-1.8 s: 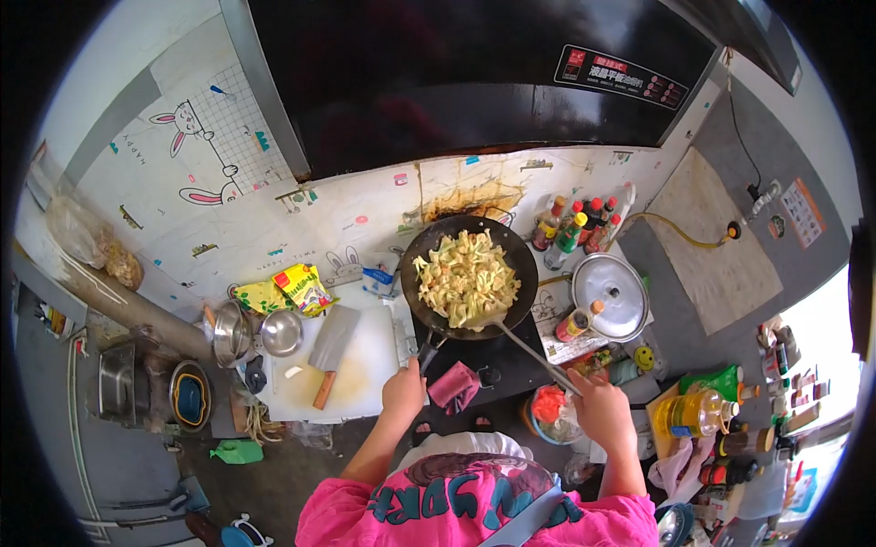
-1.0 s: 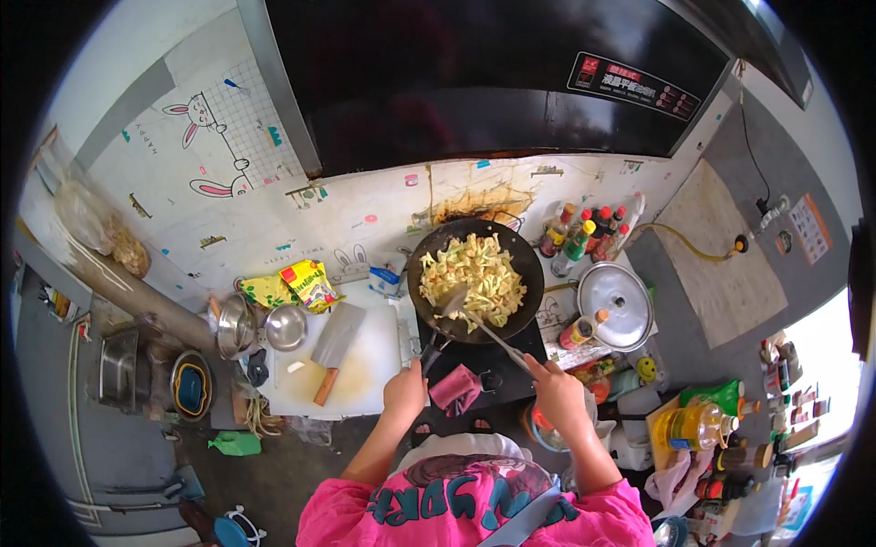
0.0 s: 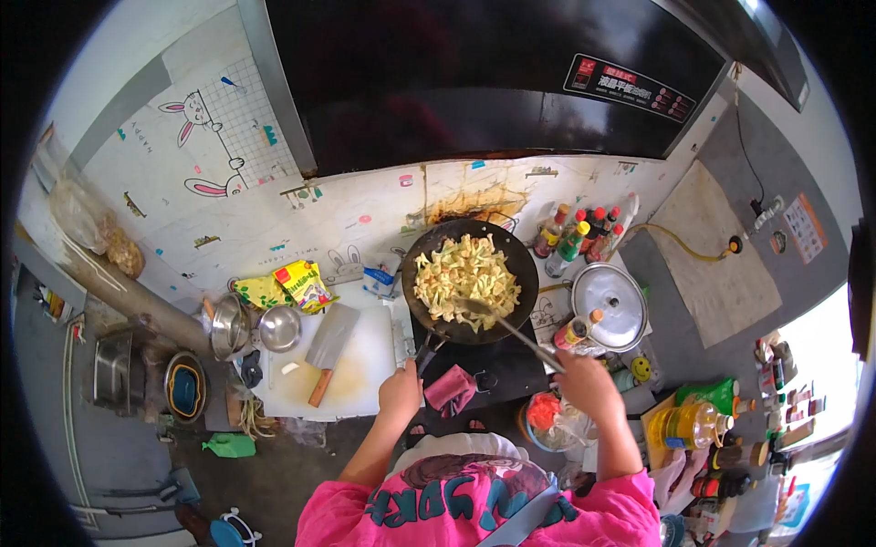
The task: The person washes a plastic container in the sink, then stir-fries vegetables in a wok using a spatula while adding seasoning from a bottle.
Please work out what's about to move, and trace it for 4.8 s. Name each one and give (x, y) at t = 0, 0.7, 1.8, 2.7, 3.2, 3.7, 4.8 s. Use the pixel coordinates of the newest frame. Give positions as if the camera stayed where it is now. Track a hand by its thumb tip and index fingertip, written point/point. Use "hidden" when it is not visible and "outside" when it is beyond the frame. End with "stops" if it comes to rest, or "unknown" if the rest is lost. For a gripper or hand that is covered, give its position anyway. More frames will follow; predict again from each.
metal spatula: (516, 332) (535, 257) (537, 243) (525, 257) (561, 300) (539, 328) (534, 302)
right hand: (559, 378)/(562, 362) (569, 266)/(574, 269) (575, 263)/(583, 257) (570, 262)/(573, 245) (621, 332)/(620, 312) (591, 363)/(584, 344) (576, 343)/(574, 321)

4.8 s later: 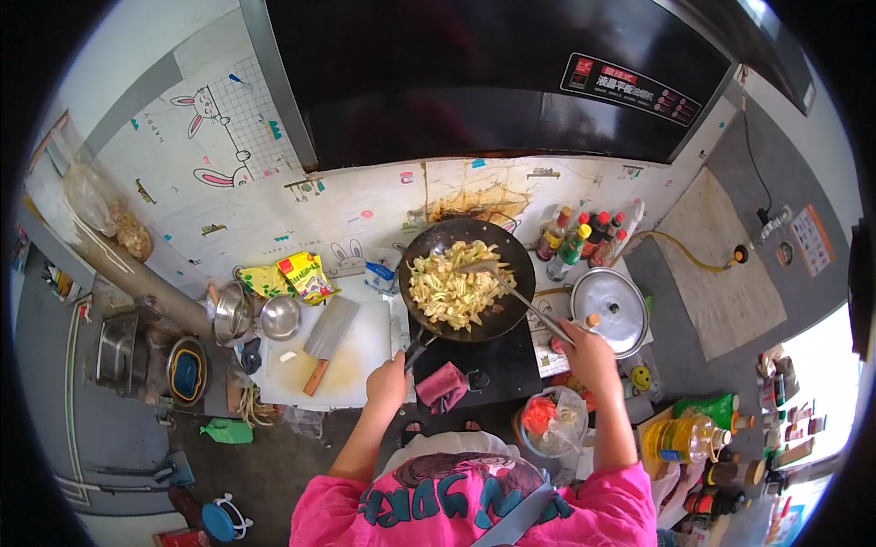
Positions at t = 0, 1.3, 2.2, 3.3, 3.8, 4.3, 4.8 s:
metal spatula: (524, 301) (522, 335) (444, 296) (517, 332) (514, 324) (500, 281) (541, 332)
right hand: (565, 345)/(564, 322) (566, 381)/(565, 354) (468, 310)/(455, 298) (564, 385)/(564, 361) (555, 372)/(555, 348) (528, 320)/(528, 298) (583, 387)/(584, 361)

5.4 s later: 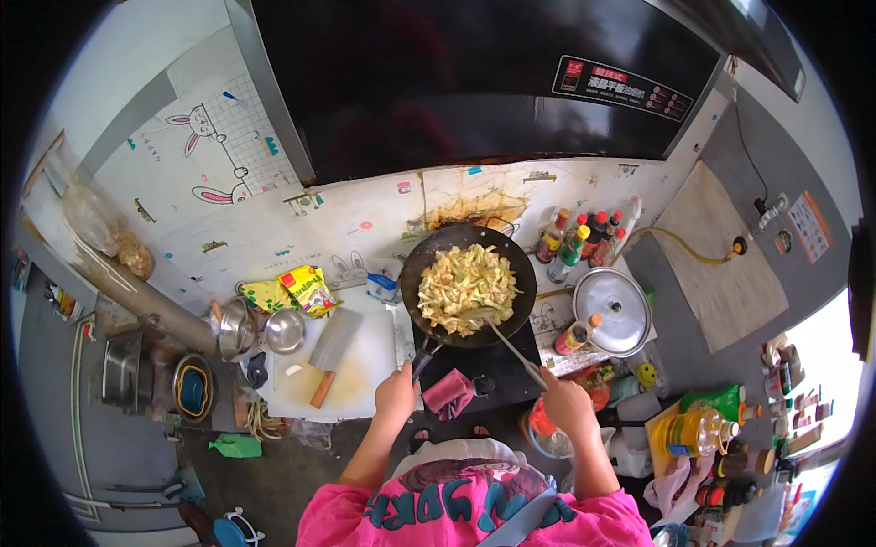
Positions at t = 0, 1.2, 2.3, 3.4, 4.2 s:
metal spatula: (509, 345) (527, 338) (512, 340) (496, 309) (504, 306)
right hand: (544, 393)/(546, 367) (572, 397)/(570, 369) (560, 388)/(554, 360) (521, 357)/(524, 334) (531, 351)/(531, 330)

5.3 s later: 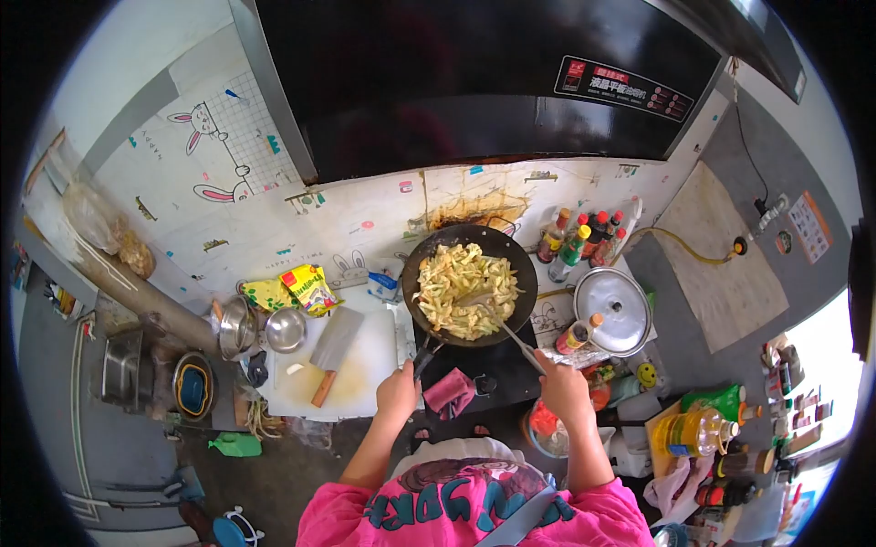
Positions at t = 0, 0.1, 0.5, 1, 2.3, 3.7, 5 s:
metal spatula: (509, 331) (502, 319) (526, 328) (516, 329) (512, 333) (516, 338) (465, 327)
left hand: (418, 383)/(408, 363) (417, 383)/(408, 363) (417, 383)/(408, 364) (417, 383)/(407, 363) (417, 384)/(407, 365) (418, 384)/(407, 362) (582, 271)/(575, 256)
right hand: (541, 378)/(539, 348) (533, 373)/(534, 343) (564, 376)/(562, 347) (546, 377)/(545, 347) (511, 393)/(515, 399) (551, 389)/(553, 361) (586, 277)/(582, 267)

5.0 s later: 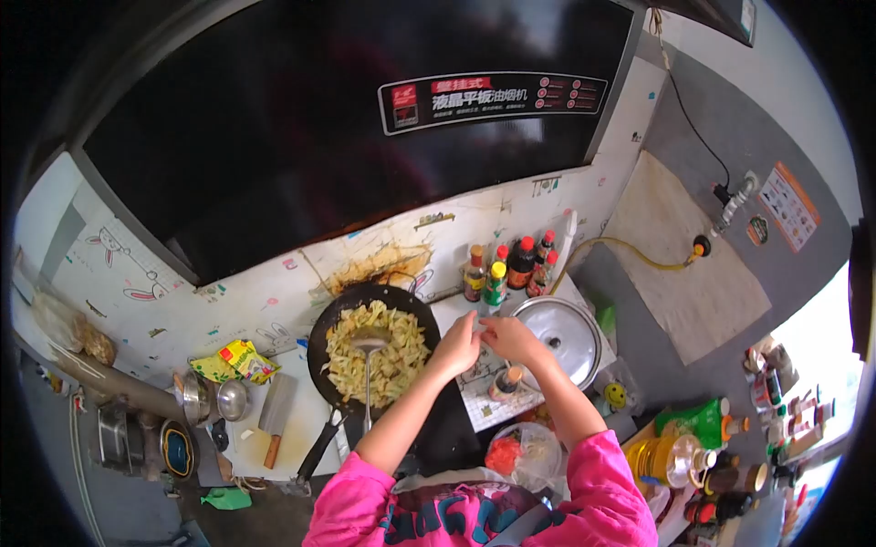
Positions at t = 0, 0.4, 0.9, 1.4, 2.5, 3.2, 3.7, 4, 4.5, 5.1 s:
green-labeled sauce bottle with yellow cap: (494, 290) (492, 292) (491, 309) (489, 332) (455, 435) (466, 413) (478, 418) (479, 409) (477, 394) (469, 398)
left hand: (477, 330)/(471, 312) (501, 307)/(486, 287) (505, 318)/(483, 297) (507, 347)/(471, 313) (463, 454)/(434, 422) (430, 424)/(434, 405) (453, 433)/(469, 425) (439, 422)/(462, 420) (430, 400)/(454, 403) (426, 406)/(447, 410)
right hand: (483, 337)/(481, 323) (495, 281)/(505, 255) (494, 295)/(497, 275) (501, 331)/(501, 297) (459, 408)/(450, 404) (458, 468)/(455, 434) (455, 466)/(458, 443) (446, 434)/(464, 427) (441, 411)/(456, 406) (436, 415)/(451, 410)

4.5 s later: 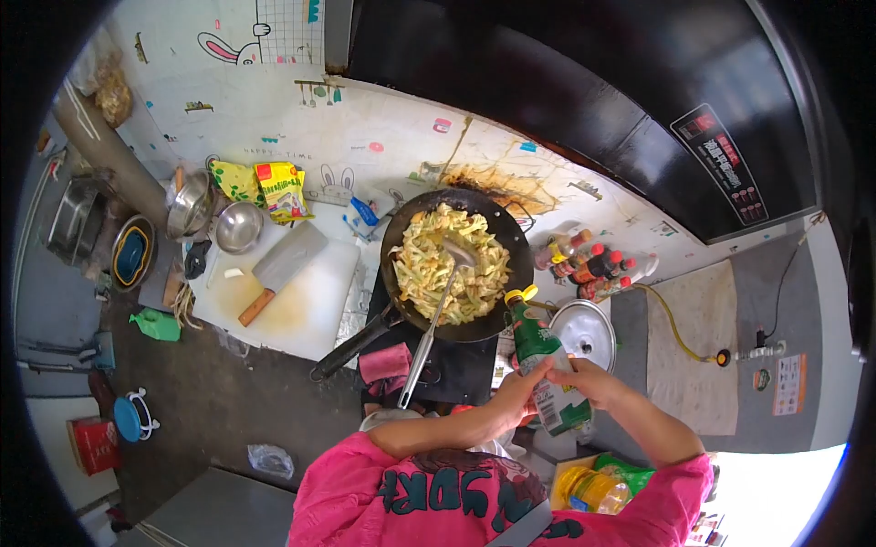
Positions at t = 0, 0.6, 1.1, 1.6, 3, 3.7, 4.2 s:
green-labeled sauce bottle with yellow cap: (546, 364) (534, 363) (535, 368) (540, 389) (595, 360) (594, 279) (584, 285)
left hand: (546, 359)/(551, 368) (532, 361)/(538, 371) (545, 383)/(545, 376) (544, 418)/(535, 376) (588, 388)/(583, 346) (584, 285)/(590, 270) (587, 287)/(587, 275)
right hand: (547, 373)/(545, 370) (538, 374)/(536, 372) (535, 395)/(531, 384) (558, 397)/(601, 355) (629, 353)/(651, 323) (610, 273)/(629, 256) (591, 279)/(604, 265)

